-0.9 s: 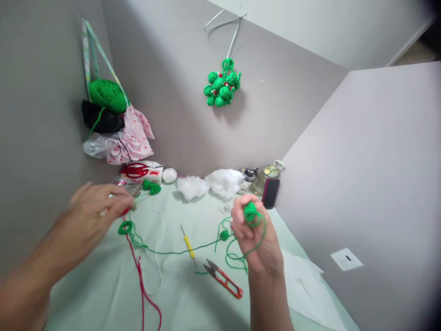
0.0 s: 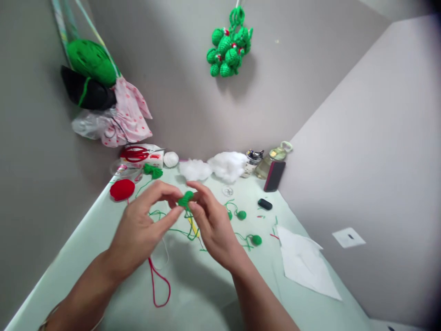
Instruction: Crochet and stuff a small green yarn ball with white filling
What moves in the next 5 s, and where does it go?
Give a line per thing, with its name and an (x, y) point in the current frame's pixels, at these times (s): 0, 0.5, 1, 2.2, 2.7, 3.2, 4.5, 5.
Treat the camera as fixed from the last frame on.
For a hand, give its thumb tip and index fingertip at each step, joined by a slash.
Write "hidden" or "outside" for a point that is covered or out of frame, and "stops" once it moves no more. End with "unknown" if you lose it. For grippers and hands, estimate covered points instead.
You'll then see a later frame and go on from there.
small green crochet ball: (185, 200) (189, 195) (182, 189) (189, 195) (199, 201) (201, 210) (181, 238) (181, 238)
loose clump of white filling: (195, 169) (195, 169) (195, 169) (195, 169) (195, 169) (195, 169) (199, 168) (189, 189)
left hand: (182, 203)/(181, 201) (183, 196)/(180, 194) (179, 191)/(175, 192) (186, 199)/(182, 202) (194, 204)/(193, 208) (198, 213)/(196, 213) (172, 200)/(172, 197) (165, 191)/(165, 194)
right hand: (190, 204)/(183, 190) (211, 198)/(212, 213) (186, 199)/(185, 211) (191, 198)/(189, 199) (195, 207)/(194, 207) (204, 214)/(204, 219) (197, 167)/(200, 162) (204, 180)/(200, 182)

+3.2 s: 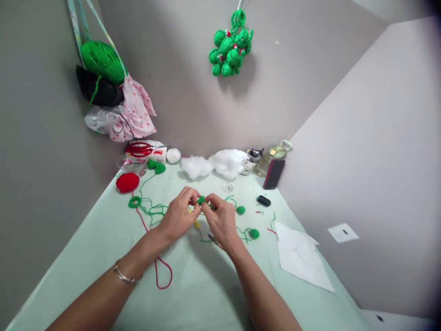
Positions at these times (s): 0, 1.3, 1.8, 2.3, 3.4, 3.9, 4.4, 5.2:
small green crochet ball: (201, 200) (182, 226) (182, 226) (182, 226) (187, 227) (187, 226) (189, 211) (180, 191)
small tuft of white filling: hidden hidden hidden hidden (156, 200) (164, 210) (157, 222) (161, 214)
loose clump of white filling: (196, 166) (200, 163) (191, 182) (205, 159) (191, 167) stops
left hand: (198, 204)/(196, 204) (174, 191)/(174, 189) (168, 182)/(168, 185) unknown
right hand: (204, 205)/(203, 210) (198, 163)/(201, 158) (205, 174)/(200, 176) (209, 153)/(211, 145) (193, 237)/(185, 227) (195, 231)/(187, 226) (198, 211)/(194, 208) (202, 191)/(199, 202)

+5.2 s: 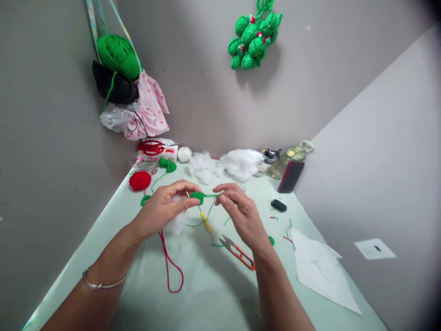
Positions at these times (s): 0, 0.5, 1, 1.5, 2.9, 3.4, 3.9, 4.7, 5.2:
small green crochet ball: (197, 198) (202, 205) (194, 215) (229, 186) (218, 198) (213, 203) (215, 201) stops
small tuft of white filling: (176, 220) (179, 225) (199, 204) (208, 208) (208, 210) (207, 214) (205, 212) (209, 213) (208, 218)
left hand: (202, 200)/(201, 197) (205, 205)/(204, 205) (197, 182)/(214, 187) (209, 199)/(207, 186) (209, 208)/(215, 201) (205, 208)/(203, 206) (209, 198)/(204, 195) (213, 203)/(210, 201) (214, 210)/(210, 207)
right hand: (219, 197)/(215, 209) (215, 202)/(218, 199) (198, 214)/(202, 224) (230, 190)/(230, 200) (221, 205)/(220, 215) (219, 210)/(218, 221) (221, 208)/(217, 209) (218, 205)/(221, 210) (223, 212)/(223, 214)

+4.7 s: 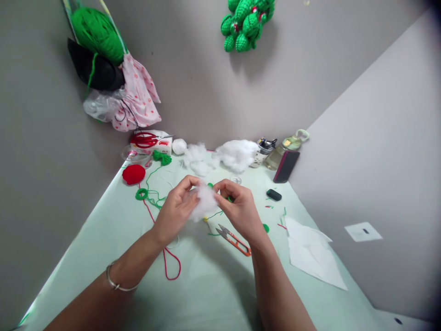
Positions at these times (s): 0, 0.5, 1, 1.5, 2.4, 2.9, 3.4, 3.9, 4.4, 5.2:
small green crochet ball: (210, 187) (210, 189) (200, 188) (208, 191) (205, 188) (211, 188) (197, 192) (210, 186) (204, 192) (199, 193)
small tuft of white filling: (203, 202) (202, 207) (192, 197) (199, 213) (196, 210) (197, 209) (189, 205) (195, 210) (196, 219) (193, 222)
left hand: (206, 192)/(203, 190) (207, 199)/(203, 196) (194, 195)/(192, 194) (208, 194)/(200, 194) (203, 192)/(198, 187) (208, 198)/(205, 195) (195, 196)/(189, 194) (190, 177)/(203, 192) (205, 197)/(195, 195) (203, 194)/(190, 194)
right hand: (212, 194)/(214, 199) (216, 200)/(216, 203) (200, 197)/(205, 205) (211, 199)/(215, 201) (209, 199)/(212, 202) (217, 198)/(216, 199) (200, 208)/(202, 213) (216, 199)/(216, 202) (212, 202)/(209, 205) (210, 203)/(214, 217)

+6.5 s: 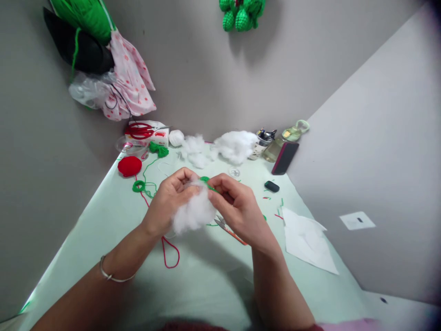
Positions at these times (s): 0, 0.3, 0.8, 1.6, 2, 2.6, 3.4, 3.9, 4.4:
small green crochet ball: (205, 180) (194, 182) (206, 180) (207, 181) (196, 186) (205, 182) (197, 184) (200, 183) (201, 181)
left hand: (204, 186)/(197, 187) (195, 187)/(185, 184) (200, 175)/(199, 184) (208, 183)/(201, 186) (199, 189)/(186, 189) (206, 184)/(197, 183) (200, 189)/(185, 189) (200, 186)/(189, 189) (205, 189)/(191, 186)
right hand: (209, 194)/(208, 198) (202, 198)/(201, 200) (209, 189)/(212, 196) (209, 189)/(214, 190) (204, 198)/(202, 204) (207, 190)/(215, 200) (203, 198)/(202, 210) (213, 185)/(217, 183) (206, 191)/(207, 197)

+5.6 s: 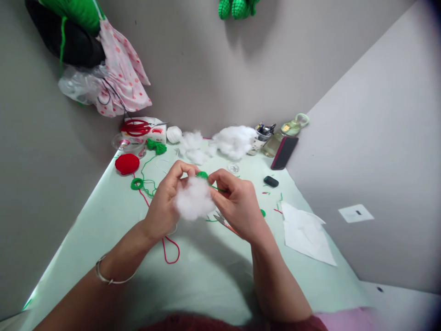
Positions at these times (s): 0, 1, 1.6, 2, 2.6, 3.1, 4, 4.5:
small tuft of white filling: (194, 199) (187, 176) (189, 174) (191, 185) (194, 203) (204, 207) (202, 206) (200, 206)
left hand: (203, 190)/(194, 184) (198, 185)/(192, 173) (196, 183)/(192, 171) unknown
right hand: (207, 188)/(211, 193) (200, 190)/(205, 198) (200, 195)/(202, 205) (208, 183)/(213, 195) (204, 190)/(204, 197) (212, 188)/(218, 195) (208, 188)/(219, 197) (206, 190)/(207, 201)

